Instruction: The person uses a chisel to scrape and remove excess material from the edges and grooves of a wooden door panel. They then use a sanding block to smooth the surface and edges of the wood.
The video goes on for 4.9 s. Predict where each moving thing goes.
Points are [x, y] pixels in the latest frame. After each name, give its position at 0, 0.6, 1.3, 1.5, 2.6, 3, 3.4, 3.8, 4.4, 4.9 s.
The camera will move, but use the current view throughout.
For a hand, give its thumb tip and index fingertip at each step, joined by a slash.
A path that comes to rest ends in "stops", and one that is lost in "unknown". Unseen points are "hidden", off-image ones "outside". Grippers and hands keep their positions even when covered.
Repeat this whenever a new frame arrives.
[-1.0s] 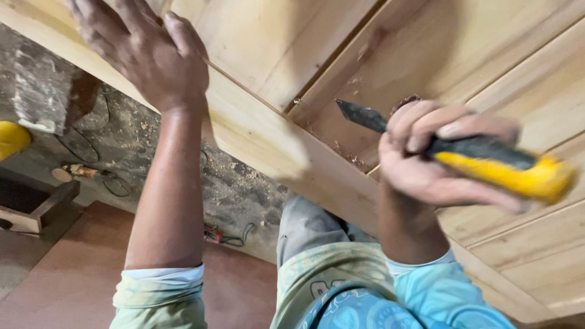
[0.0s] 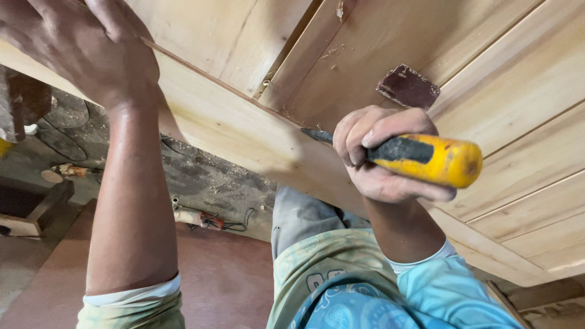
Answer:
yellow-handled chisel: [402, 153] [306, 186] outside outside stops
dark red sandpaper piece: [408, 89] [408, 89] [408, 89] [408, 89] [275, 120] [167, 72] [178, 64] [214, 79] [160, 52] [140, 39]
left hand: [93, 4]/outside [112, 6]/outside [90, 23]/outside [81, 44]/[13, 20] [167, 50]/[105, 42] [155, 47]/[93, 39] [150, 38]/[82, 28] [149, 32]/[82, 23] [147, 27]/[76, 13] [140, 24]/[78, 17]
right hand: [451, 207]/[378, 137] [354, 209]/[355, 160] outside [356, 46]/[384, 2] [292, 108]/[296, 104] [224, 66]/[226, 64] [232, 55]/[231, 53] [256, 68]/[259, 65] [224, 44]/[220, 37] [214, 40]/[212, 35]

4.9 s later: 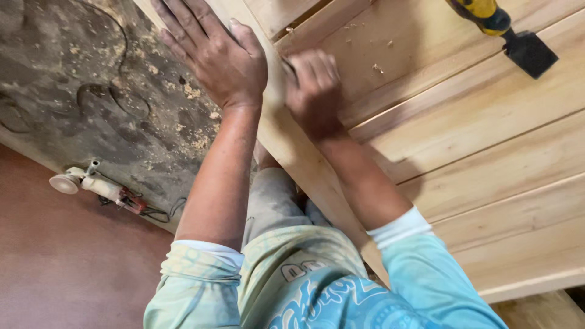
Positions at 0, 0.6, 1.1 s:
dark red sandpaper piece: [291, 67] [272, 37] [279, 41]
right hand: [294, 70]/[296, 66] [282, 56]/[284, 54] [287, 57]/[290, 54]

